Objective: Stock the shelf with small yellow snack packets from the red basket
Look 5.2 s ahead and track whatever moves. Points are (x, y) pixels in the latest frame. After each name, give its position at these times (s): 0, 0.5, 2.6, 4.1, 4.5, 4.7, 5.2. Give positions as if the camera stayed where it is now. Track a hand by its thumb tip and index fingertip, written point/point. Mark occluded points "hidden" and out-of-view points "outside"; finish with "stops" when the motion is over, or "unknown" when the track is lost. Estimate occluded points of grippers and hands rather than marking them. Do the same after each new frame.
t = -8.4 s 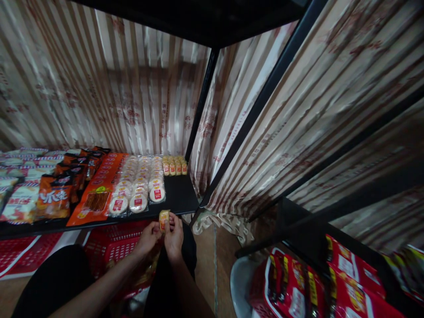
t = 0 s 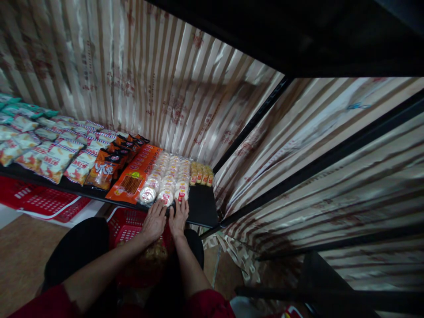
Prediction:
small yellow snack packet: hidden hidden hidden (144, 246) (157, 236) (160, 237) (170, 232)
left hand: (163, 217)/(167, 208) (154, 210)/(154, 198) unknown

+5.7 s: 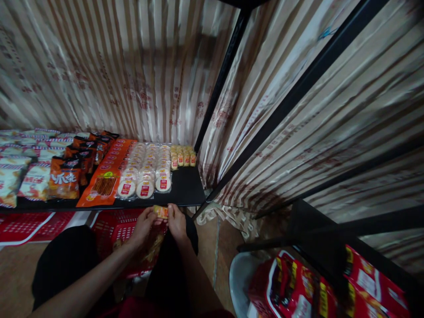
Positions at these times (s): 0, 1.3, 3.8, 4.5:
small yellow snack packet: (161, 212) (182, 192) (184, 160) (183, 161)
left hand: (157, 214)/(158, 210) (179, 188)/(180, 187) (184, 168)/(185, 163) (182, 168)/(185, 168)
right hand: (171, 206)/(166, 207) (180, 198)/(184, 192) (184, 168)/(187, 163) (183, 168)/(186, 163)

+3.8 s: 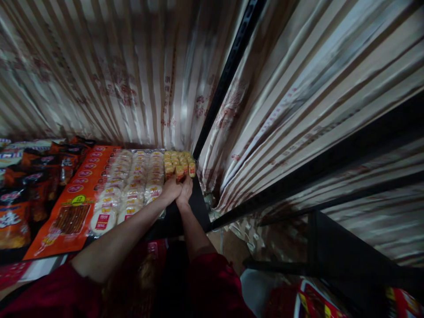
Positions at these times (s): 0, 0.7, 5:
right hand: (180, 182)/(184, 174) (180, 182)/(182, 175) (133, 264)/(132, 271)

